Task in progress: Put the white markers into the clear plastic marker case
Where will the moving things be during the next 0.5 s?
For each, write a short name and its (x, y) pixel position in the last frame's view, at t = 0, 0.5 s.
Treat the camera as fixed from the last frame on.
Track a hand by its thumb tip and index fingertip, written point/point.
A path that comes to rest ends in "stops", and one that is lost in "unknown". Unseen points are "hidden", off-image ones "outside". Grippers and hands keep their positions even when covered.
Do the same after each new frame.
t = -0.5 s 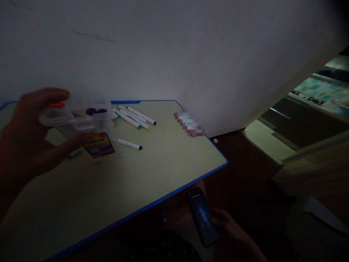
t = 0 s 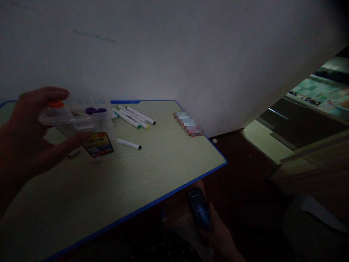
right hand: (201, 226)/(210, 202) (207, 218)/(205, 207)

